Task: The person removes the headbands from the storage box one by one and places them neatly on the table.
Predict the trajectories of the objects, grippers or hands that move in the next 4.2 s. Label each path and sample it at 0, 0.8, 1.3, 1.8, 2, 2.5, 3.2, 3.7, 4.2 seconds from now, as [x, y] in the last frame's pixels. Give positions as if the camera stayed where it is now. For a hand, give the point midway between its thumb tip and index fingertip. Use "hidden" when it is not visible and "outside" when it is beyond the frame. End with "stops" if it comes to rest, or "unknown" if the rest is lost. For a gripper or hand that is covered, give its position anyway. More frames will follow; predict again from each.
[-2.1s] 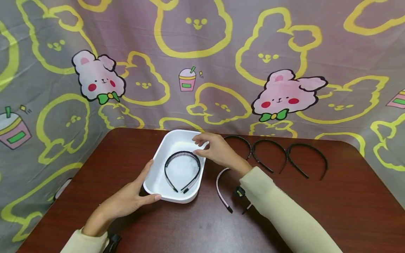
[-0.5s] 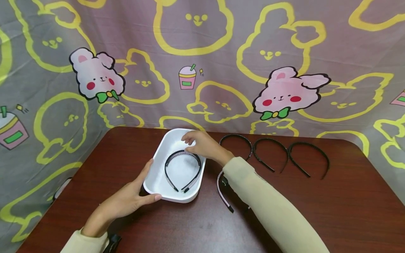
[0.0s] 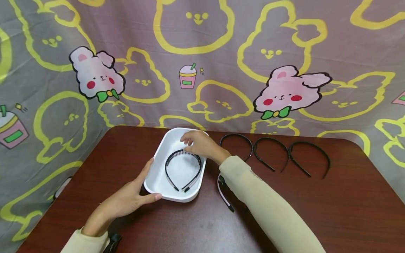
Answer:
black toothed headband: [184, 169] [184, 169] [184, 169] [183, 168] [183, 168] [181, 166] [181, 163] [182, 161] [185, 158]
right hand: [182, 146] [183, 149] [185, 150] [187, 150] [187, 150] [185, 149] [184, 146] [185, 143] [189, 138]

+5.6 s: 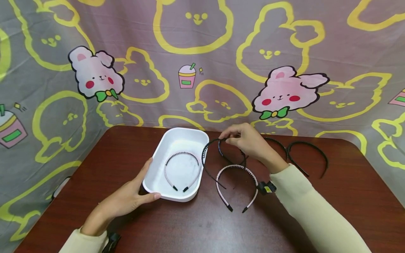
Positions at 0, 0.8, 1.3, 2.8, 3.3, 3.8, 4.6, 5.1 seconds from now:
black toothed headband: [223, 162] [257, 171] [273, 179] [281, 195] stops
right hand: [223, 140] [257, 149] [273, 157] [282, 174] [281, 175] [282, 173] [280, 167] [272, 165]

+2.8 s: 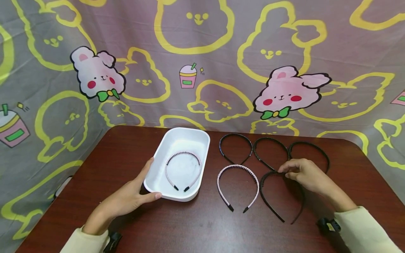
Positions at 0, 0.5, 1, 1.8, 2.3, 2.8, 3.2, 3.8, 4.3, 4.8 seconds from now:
right hand: [283, 174] [282, 175] [283, 174] [281, 167] [273, 165] [262, 161] [251, 158] [234, 158] [222, 158] [212, 161]

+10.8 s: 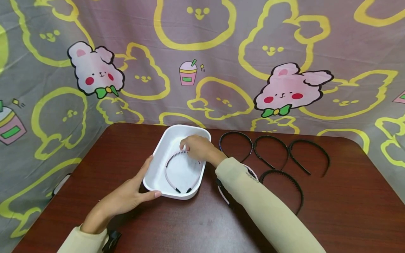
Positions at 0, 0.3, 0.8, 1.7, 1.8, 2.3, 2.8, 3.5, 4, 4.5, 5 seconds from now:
pink headband with black tips: [183, 171] [183, 171] [183, 170] [181, 164] [181, 163] [183, 157] [185, 154] [199, 153] [221, 156] [246, 162] [272, 169]
right hand: [185, 150] [185, 151] [182, 149] [181, 142] [182, 141] [185, 136] [188, 132] [202, 131] [222, 133] [245, 139] [270, 147]

